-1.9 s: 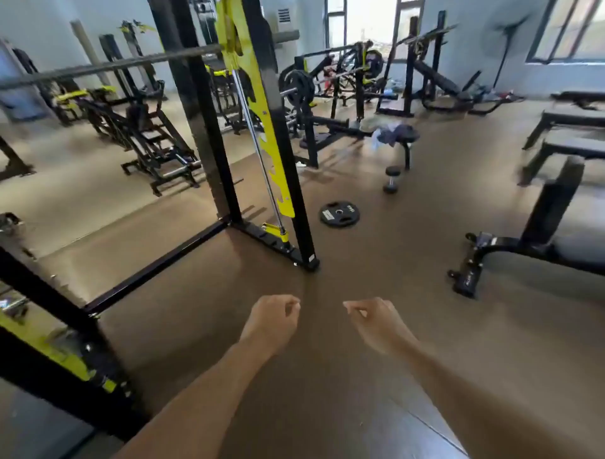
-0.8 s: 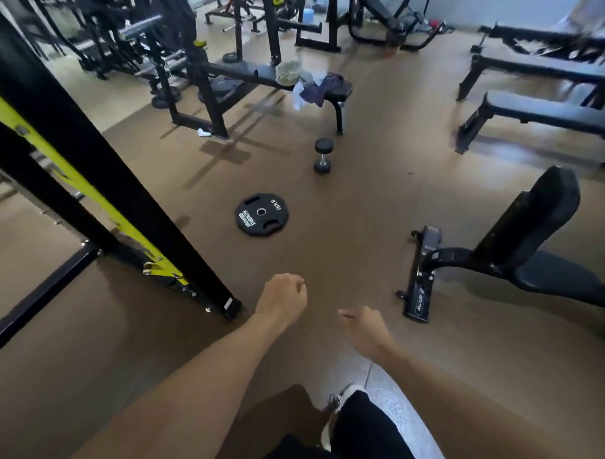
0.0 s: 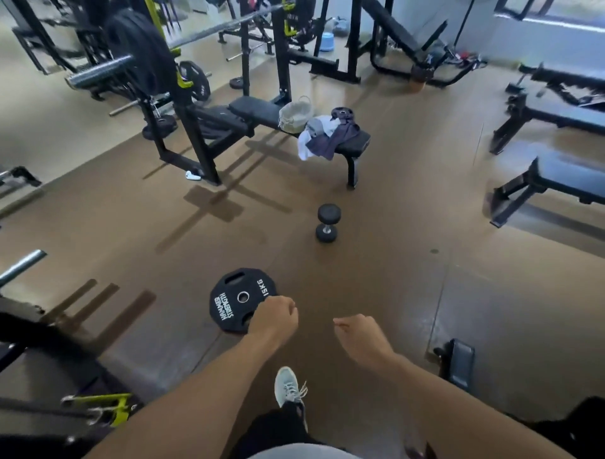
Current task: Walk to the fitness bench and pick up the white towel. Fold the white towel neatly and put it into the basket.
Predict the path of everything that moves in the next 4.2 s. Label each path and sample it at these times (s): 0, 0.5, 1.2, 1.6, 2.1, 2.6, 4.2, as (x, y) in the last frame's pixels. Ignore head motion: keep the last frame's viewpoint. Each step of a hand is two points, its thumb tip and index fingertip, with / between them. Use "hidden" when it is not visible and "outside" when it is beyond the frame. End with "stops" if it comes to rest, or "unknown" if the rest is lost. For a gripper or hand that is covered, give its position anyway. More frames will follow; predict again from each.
left hand: (293, 309)/(293, 317) (312, 188)/(310, 186) (321, 123)/(318, 126) (323, 100)/(322, 105) (330, 98)/(328, 101) (322, 119)/(323, 119) (329, 124)/(327, 114)
right hand: (343, 328)/(331, 328) (334, 202)/(331, 203) (342, 123)/(339, 125) (339, 101)/(337, 104) (346, 102)/(343, 105) (329, 118)/(327, 119) (345, 93)/(341, 97)

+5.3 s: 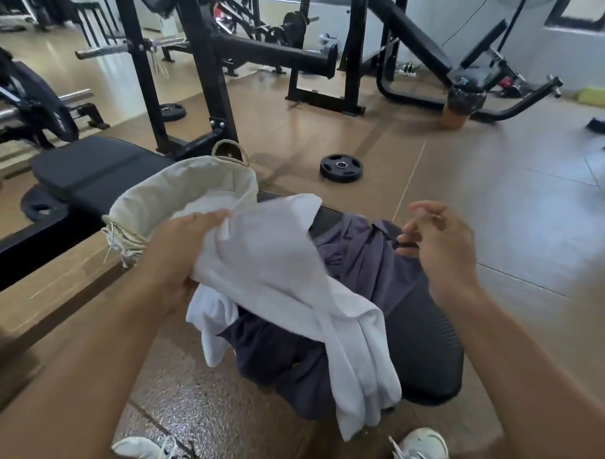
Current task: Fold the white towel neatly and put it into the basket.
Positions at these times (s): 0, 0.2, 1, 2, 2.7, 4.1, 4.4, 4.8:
white towel: (302, 293) (311, 326) (313, 299) (304, 315) (299, 331) (308, 334) stops
left hand: (229, 211)/(230, 223) (256, 252)/(245, 234) (257, 226)/(252, 240) (300, 247)/(303, 253) (301, 271)/(303, 260) (310, 283)/(311, 265) (309, 287)/(311, 270) (301, 287)/(306, 270)
right hand: (419, 211)/(408, 208) (337, 275)/(344, 272) (363, 248)/(357, 253) (332, 239)/(319, 225) (300, 273)/(312, 269) (304, 267)/(311, 266) (302, 275)/(310, 272) (302, 276)/(307, 274)

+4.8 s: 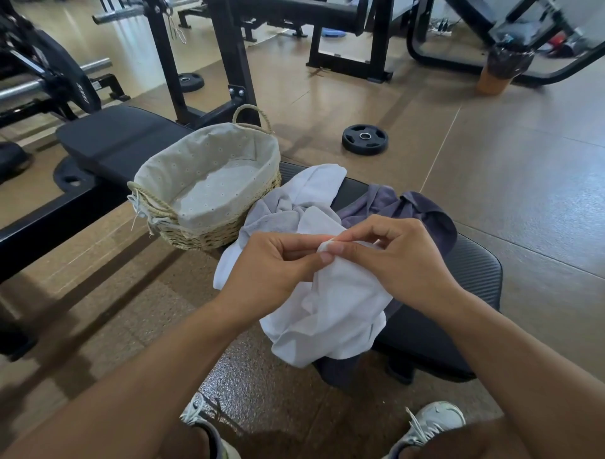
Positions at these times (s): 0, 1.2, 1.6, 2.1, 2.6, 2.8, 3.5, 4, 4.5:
white towel: (329, 308) (294, 274) (309, 299) (378, 340) (365, 301) (357, 285) (348, 290) (332, 317) (341, 322)
left hand: (328, 257)/(333, 240) (199, 178)/(203, 177) (223, 238)/(222, 244) (258, 230)/(252, 238) (279, 224)/(274, 224) (266, 205)/(260, 201) (267, 208)/(262, 204) (327, 252)/(319, 246) (336, 259)/(335, 244)
right hand: (330, 245)/(335, 243) (387, 238)/(402, 247) (403, 311)/(405, 295) (432, 273)/(467, 266) (434, 233)/(442, 238) (442, 215)/(438, 224) (420, 215)/(432, 216) (347, 295)/(338, 269) (345, 273)/(346, 267)

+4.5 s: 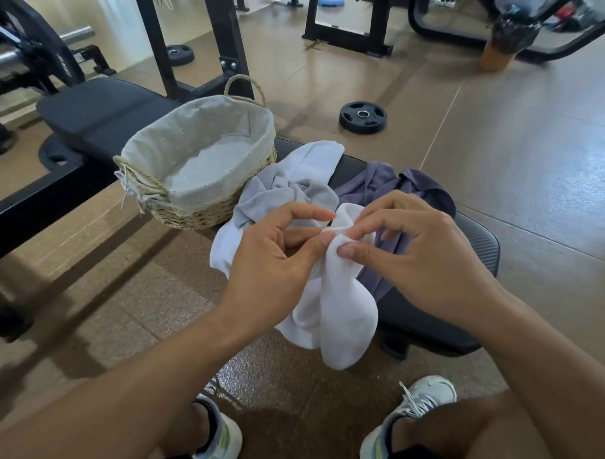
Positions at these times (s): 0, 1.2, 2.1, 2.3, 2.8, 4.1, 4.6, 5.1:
white towel: (338, 298) (310, 279) (319, 322) (328, 336) (373, 320) (366, 287) stops
left hand: (333, 234)/(333, 219) (287, 194)/(291, 180) (344, 251)/(348, 230) (344, 255)/(340, 233) (358, 274)/(357, 284) (287, 237)/(286, 232) (299, 239)/(298, 238) (319, 225)/(317, 237)
right hand: (343, 248)/(344, 242) (361, 254)/(378, 245) (321, 281)/(342, 247) (327, 303)/(345, 281) (387, 236)/(406, 246) (322, 249)/(321, 238) (314, 254)/(323, 228) (325, 246)/(331, 231)

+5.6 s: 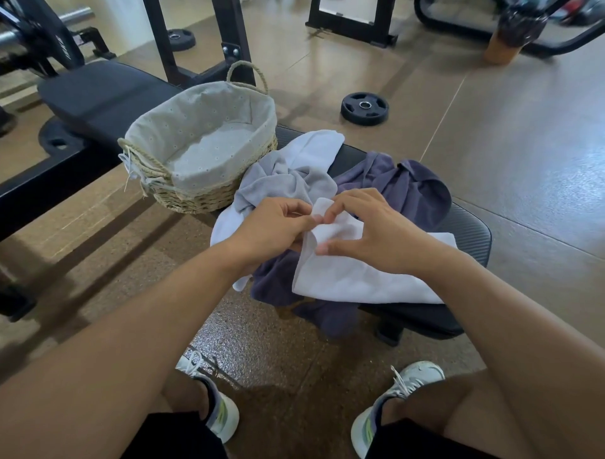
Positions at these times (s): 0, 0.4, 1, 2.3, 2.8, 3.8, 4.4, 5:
white towel: (364, 272) (364, 267) (361, 266) (373, 270) (360, 252) (354, 243) (360, 249) (377, 255)
left hand: (319, 218)/(322, 223) (316, 223)/(322, 219) (320, 221)/(321, 227) (329, 240)/(315, 232) (283, 211)/(285, 193) (268, 194)/(267, 190) (286, 191)/(284, 187) (364, 265)/(349, 220)
right hand: (317, 250)/(324, 224) (328, 221)/(338, 215) (328, 224)/(328, 219) (363, 261)/(358, 235) (387, 241)/(398, 240) (426, 211)/(446, 246) (425, 217)/(439, 237) (426, 204)/(432, 220)

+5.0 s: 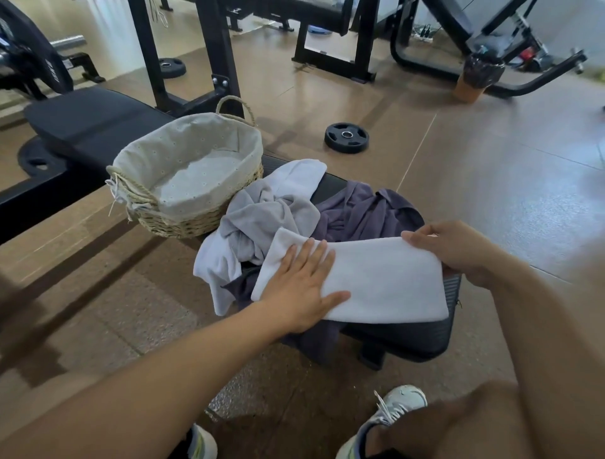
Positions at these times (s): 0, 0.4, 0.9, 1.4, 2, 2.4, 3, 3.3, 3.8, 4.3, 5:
white towel: (357, 279) (357, 275) (342, 277) (307, 285) (306, 273) (309, 275) (313, 267) (324, 307) (329, 304) (322, 296) (315, 290)
left hand: (345, 289)/(331, 245) (348, 285)/(339, 244) (361, 290)/(366, 260) (278, 248)/(270, 264) (275, 284)/(254, 282) (292, 282)/(269, 273) (303, 247)/(306, 231) (301, 245)/(301, 240) (314, 280)/(322, 242) (293, 257)/(284, 236) (275, 229)/(269, 216)
right hand: (401, 232)/(407, 247) (398, 213)/(396, 215) (358, 214)/(362, 209) (289, 228)/(291, 217) (307, 227)/(316, 217) (306, 252)/(312, 236) (335, 262)/(327, 199) (333, 264)/(324, 261) (345, 251)/(338, 246) (330, 249)/(333, 243) (332, 230)/(325, 223)

